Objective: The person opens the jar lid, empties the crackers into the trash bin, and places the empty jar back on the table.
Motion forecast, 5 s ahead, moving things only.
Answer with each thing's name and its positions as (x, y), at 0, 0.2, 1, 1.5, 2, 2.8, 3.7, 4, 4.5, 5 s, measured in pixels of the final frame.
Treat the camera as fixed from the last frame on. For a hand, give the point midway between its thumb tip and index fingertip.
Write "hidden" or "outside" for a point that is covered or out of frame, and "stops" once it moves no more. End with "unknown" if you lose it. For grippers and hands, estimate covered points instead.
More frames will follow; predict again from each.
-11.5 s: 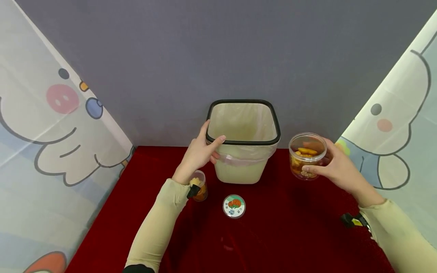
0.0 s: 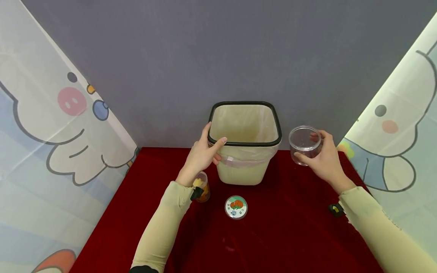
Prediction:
wide clear plastic jar: (305, 146) (301, 153) (284, 173) (276, 184) stops
left hand: (216, 129) (216, 129) (216, 129) (216, 129) (216, 130) (202, 152) (193, 179) (194, 183) (198, 186) (200, 186)
right hand: (310, 144) (306, 151) (290, 173) (282, 184) (282, 185) (298, 189) (270, 201) (252, 200) (236, 192) (218, 182)

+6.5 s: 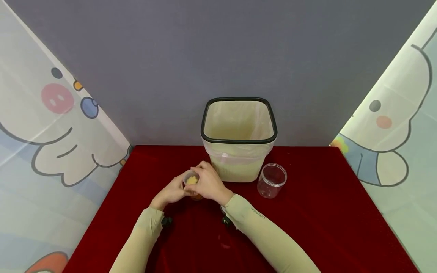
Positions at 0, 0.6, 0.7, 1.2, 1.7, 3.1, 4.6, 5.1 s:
right hand: (185, 181) (185, 180) (185, 181) (189, 179) (188, 180) (192, 178) stops

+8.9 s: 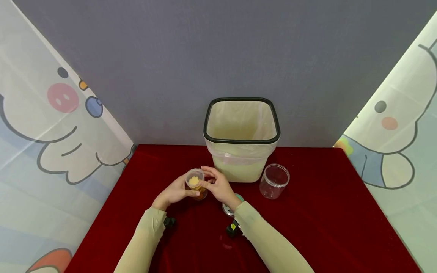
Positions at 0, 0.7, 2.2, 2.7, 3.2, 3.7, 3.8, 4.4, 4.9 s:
right hand: (198, 177) (196, 181) (193, 178) (196, 178) (198, 178) (198, 180) (198, 180) (189, 179) (188, 178)

